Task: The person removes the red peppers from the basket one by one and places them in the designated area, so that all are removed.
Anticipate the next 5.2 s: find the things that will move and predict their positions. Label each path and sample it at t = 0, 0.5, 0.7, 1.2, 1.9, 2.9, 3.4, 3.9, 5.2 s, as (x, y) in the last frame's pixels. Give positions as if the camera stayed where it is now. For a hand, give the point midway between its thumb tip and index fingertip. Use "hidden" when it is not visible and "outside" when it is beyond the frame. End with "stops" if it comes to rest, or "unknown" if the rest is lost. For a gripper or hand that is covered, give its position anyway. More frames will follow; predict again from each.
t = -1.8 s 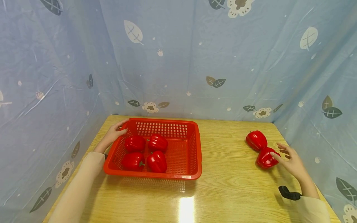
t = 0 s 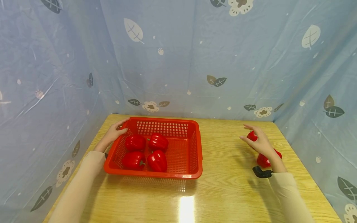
right hand: (244, 131) (238, 131) (236, 131) (231, 129) (219, 130) (205, 133) (196, 136) (189, 139) (165, 139)

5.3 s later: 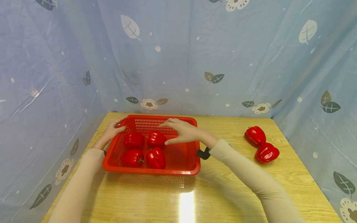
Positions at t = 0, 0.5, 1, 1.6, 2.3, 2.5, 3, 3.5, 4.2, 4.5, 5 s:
right hand: (161, 137) (156, 143) (155, 148) (153, 150) (152, 153) (152, 154) (152, 156) (153, 157) (155, 157) stops

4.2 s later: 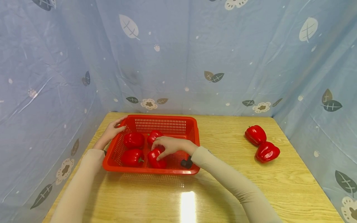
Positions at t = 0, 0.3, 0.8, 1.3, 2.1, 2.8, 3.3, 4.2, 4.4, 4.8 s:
red bell pepper: (157, 159) (157, 159) (157, 157) (157, 155) (161, 150) (166, 144) (171, 140) (180, 135) (182, 134) (187, 131)
right hand: (155, 157) (156, 157) (156, 154) (157, 152) (160, 146) (166, 140) (171, 137) (182, 131) (185, 130) (191, 128)

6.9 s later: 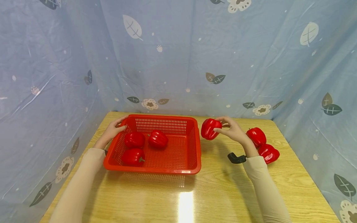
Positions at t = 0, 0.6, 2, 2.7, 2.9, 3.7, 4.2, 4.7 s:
red bell pepper: (211, 129) (216, 132) (226, 136) (232, 137) stops
right hand: (217, 126) (222, 128) (230, 133) (237, 133) stops

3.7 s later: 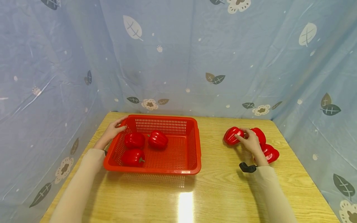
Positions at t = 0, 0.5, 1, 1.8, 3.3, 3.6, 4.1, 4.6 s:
right hand: (240, 132) (239, 132) (238, 131) (237, 126) (218, 122) (215, 121) (212, 119) (208, 117)

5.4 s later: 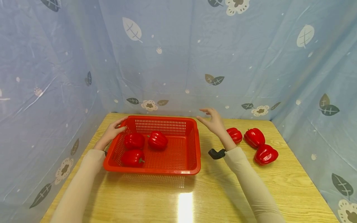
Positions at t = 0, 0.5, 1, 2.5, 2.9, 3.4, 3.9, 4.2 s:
right hand: (199, 114) (194, 113) (188, 115) (174, 120) (170, 122) (164, 128) (160, 130) (157, 132)

